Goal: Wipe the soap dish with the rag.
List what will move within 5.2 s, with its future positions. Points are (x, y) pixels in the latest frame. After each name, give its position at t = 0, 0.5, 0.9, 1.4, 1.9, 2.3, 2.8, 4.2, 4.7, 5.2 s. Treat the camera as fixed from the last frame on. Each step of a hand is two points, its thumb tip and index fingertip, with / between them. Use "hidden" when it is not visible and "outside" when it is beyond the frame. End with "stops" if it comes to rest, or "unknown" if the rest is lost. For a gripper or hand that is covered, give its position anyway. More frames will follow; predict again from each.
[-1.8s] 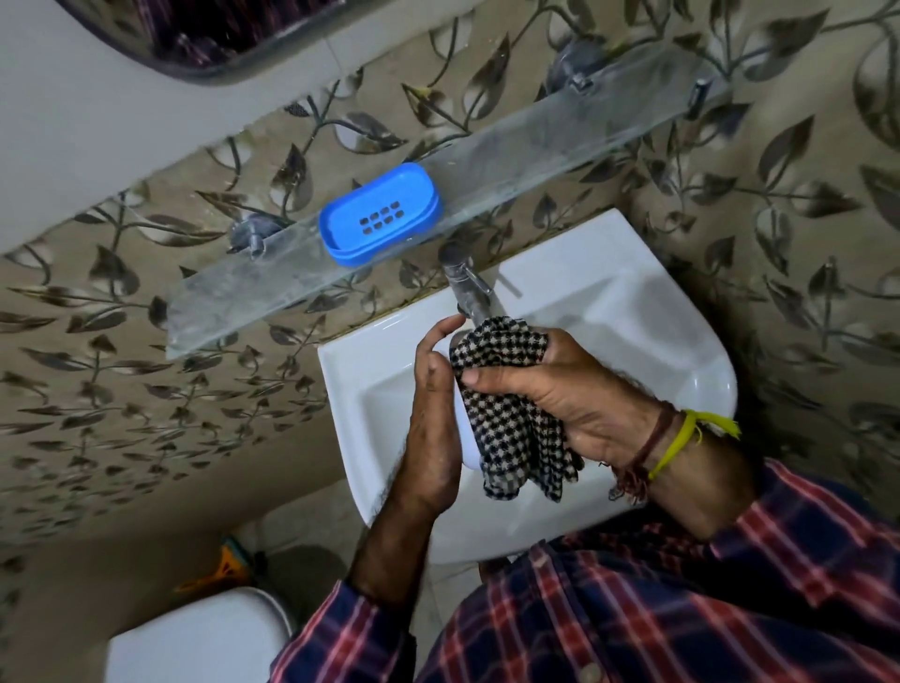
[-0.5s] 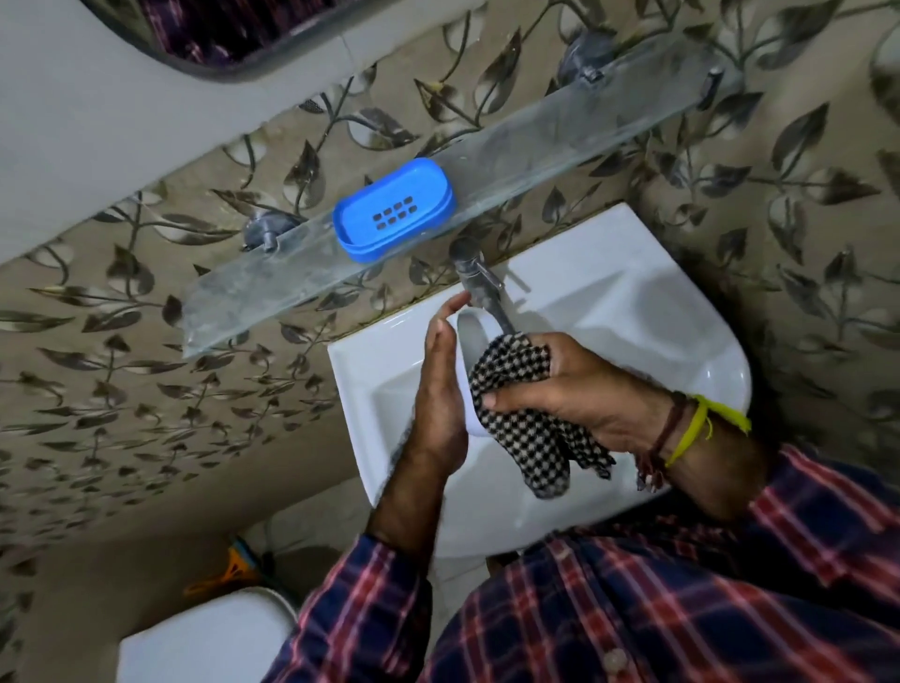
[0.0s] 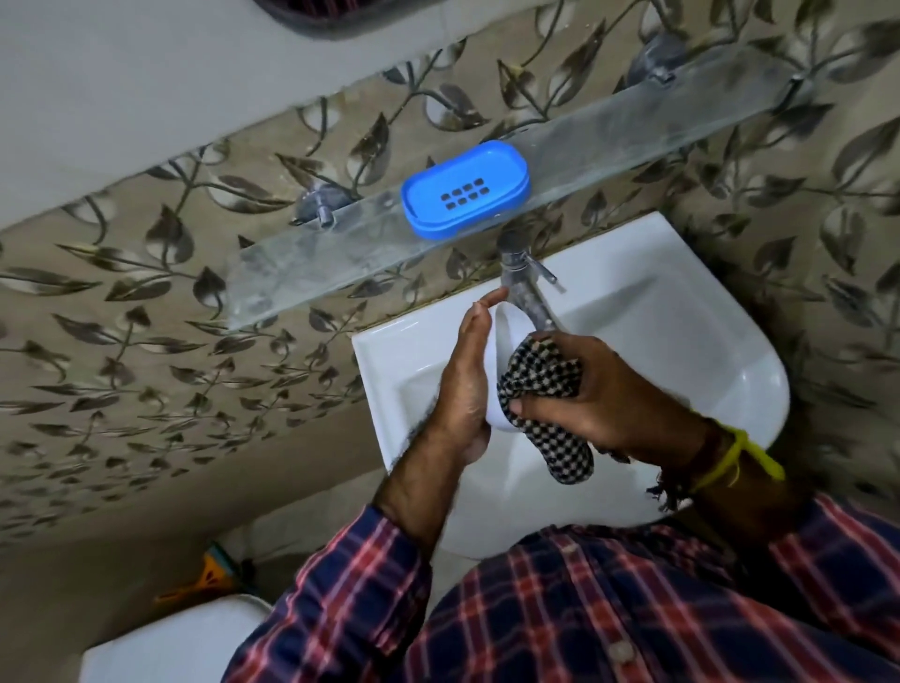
black and white checkered rag: (546, 399) (551, 386) (564, 390) (603, 337) (578, 344) (583, 358) (565, 353) (558, 362) (544, 347) (557, 327)
white soap dish lid: (506, 363) (506, 349) (509, 352) (543, 326) (515, 328) (524, 322) (521, 325) (513, 325) (526, 350) (546, 372)
left hand: (487, 307)/(510, 299) (477, 290)/(510, 294) (475, 292)/(517, 310) (550, 320)/(513, 265) (485, 283)/(523, 276) (483, 273)/(548, 277) (481, 265)/(532, 289) (470, 292)/(528, 296) (472, 311)/(541, 306) (495, 329)/(551, 319)
right hand: (512, 403)/(513, 382) (535, 408)/(529, 385) (540, 420)/(532, 374) (545, 321)/(563, 298) (536, 327)/(534, 298) (536, 346)/(536, 315) (533, 380)/(546, 340) (550, 377)/(541, 341) (543, 358)/(534, 323) (529, 338)/(535, 310)

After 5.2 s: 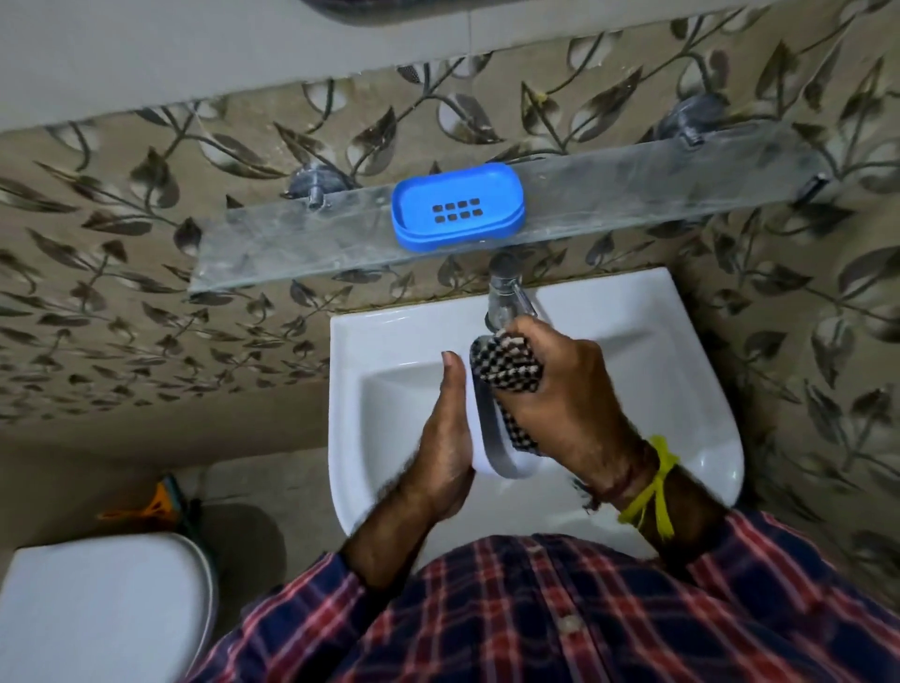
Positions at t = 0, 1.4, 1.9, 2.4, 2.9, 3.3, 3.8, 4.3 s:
black and white checkered rag: (508, 372) (483, 376) (491, 440) (523, 374) (475, 393) (492, 406) (524, 385) (507, 363)
white soap dish lid: (492, 411) (478, 382) (478, 372) (467, 367) (448, 402) (455, 412) (460, 401) (468, 398)
left hand: (451, 356)/(513, 358) (435, 328)/(509, 343) (442, 312)/(491, 320) (490, 336)/(468, 307) (436, 395)/(433, 400) (451, 400)/(446, 392) (461, 381)/(457, 373) (469, 365)/(468, 348)
right hand: (478, 375)/(490, 349) (472, 380)/(471, 358) (498, 444)/(475, 415) (488, 374)/(503, 352) (497, 391)/(451, 355) (512, 397)/(468, 365) (489, 390)/(493, 343) (501, 357)/(499, 328)

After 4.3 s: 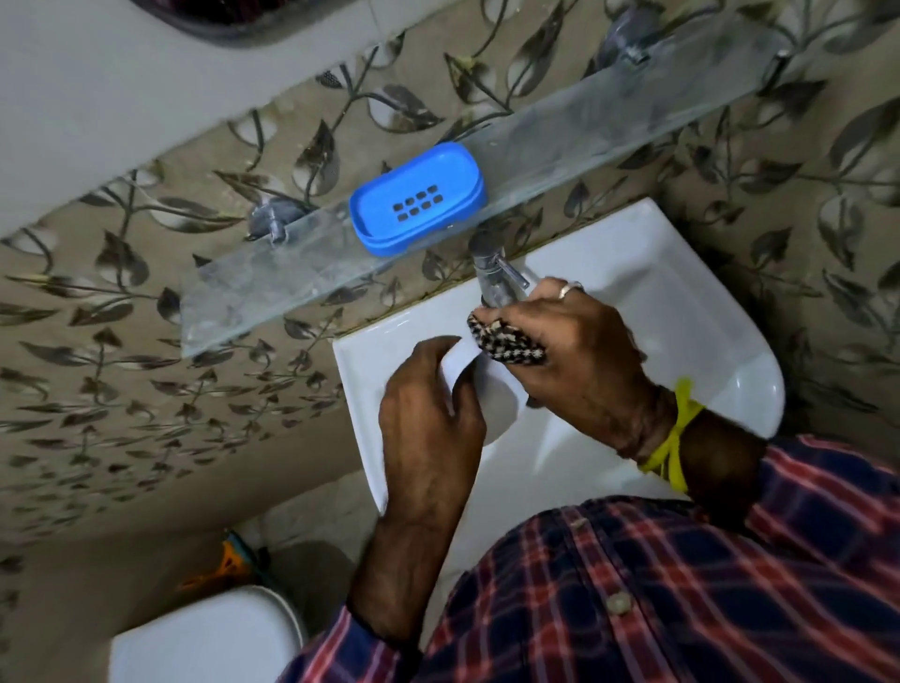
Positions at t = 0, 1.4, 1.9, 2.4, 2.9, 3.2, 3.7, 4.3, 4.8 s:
black and white checkered rag: (506, 341) (478, 359) (515, 312) (510, 329) (537, 308) (518, 342) (552, 310) (512, 335) (514, 333)
white soap dish lid: (478, 386) (464, 385) (458, 344) (450, 342) (462, 315) (446, 329) (473, 373) (479, 370) (481, 372)
left hand: (469, 353)/(465, 336) (443, 364)/(449, 346) (446, 314)/(439, 325) (417, 323)/(416, 312) (458, 299)/(415, 310) (412, 291)/(430, 313) (435, 331)/(485, 318) (437, 324)/(476, 302) (431, 328)/(483, 309)
right hand: (499, 336)/(489, 308) (485, 338)/(454, 311) (500, 307)/(491, 272) (481, 328)/(494, 316) (531, 311)/(537, 275) (530, 321)/(516, 293) (527, 300)/(528, 262) (496, 347)/(474, 294) (502, 332)/(488, 315)

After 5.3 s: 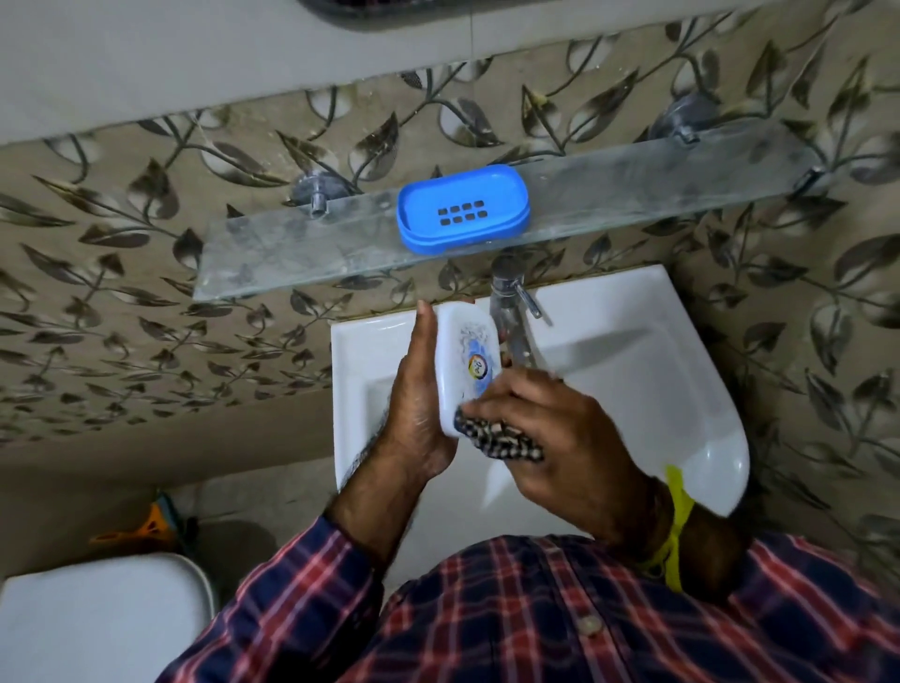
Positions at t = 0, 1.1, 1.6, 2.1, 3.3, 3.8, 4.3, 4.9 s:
black and white checkered rag: (499, 438) (535, 350) (528, 331) (532, 353) (488, 425) (579, 434) (542, 448) (459, 414)
white soap dish lid: (468, 369) (485, 382) (479, 392) (472, 384) (421, 368) (425, 405) (401, 445) (365, 462)
left hand: (428, 310)/(504, 331) (448, 325)/(512, 325) (447, 327)/(488, 333) (457, 327)/(503, 332) (380, 315)/(404, 323) (421, 374)/(404, 362) (374, 410)/(387, 412) (334, 418)/(403, 422)
right hand: (502, 437)/(470, 412) (513, 354)/(505, 322) (515, 342)/(488, 308) (518, 356)/(490, 323) (501, 419)/(450, 402) (545, 396)/(559, 394) (537, 406)/(542, 396) (464, 379)/(475, 376)

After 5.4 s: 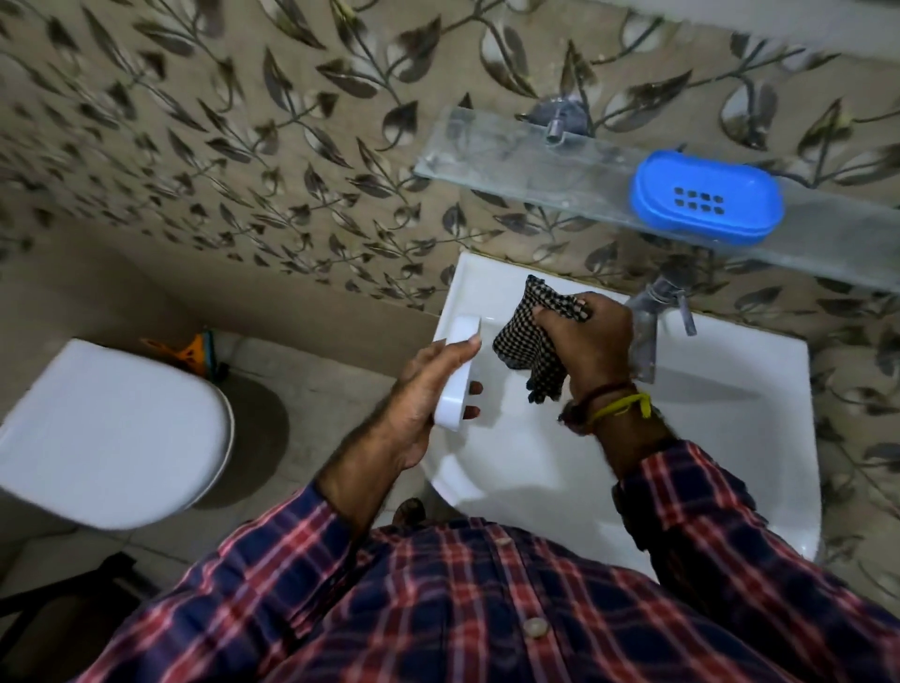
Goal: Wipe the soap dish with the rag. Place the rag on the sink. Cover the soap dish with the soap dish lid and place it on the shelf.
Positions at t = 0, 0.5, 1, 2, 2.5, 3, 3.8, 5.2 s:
black and white checkered rag: (537, 335) (517, 287) (592, 298) stops
white soap dish lid: (456, 372) (421, 369) (516, 336) (660, 166) (806, 261) (795, 305) (786, 277) (757, 190)
blue soap dish: (706, 199) (706, 199) (706, 199) (770, 190) (797, 305) (830, 330) (805, 299) (731, 225)
left hand: (478, 342)/(474, 344) (445, 345)/(432, 334) (549, 361)/(494, 291) (698, 202)/(655, 99) (863, 250)/(854, 134) (870, 297)/(861, 192) (855, 250)/(828, 186) (712, 240)/(706, 130)
right hand: (535, 307)/(547, 311) (548, 319)/(549, 325) (592, 315)/(597, 325) (793, 214)/(859, 145) (886, 254)/(882, 206) (895, 270)/(882, 223) (857, 258)/(897, 186) (761, 248)/(837, 185)

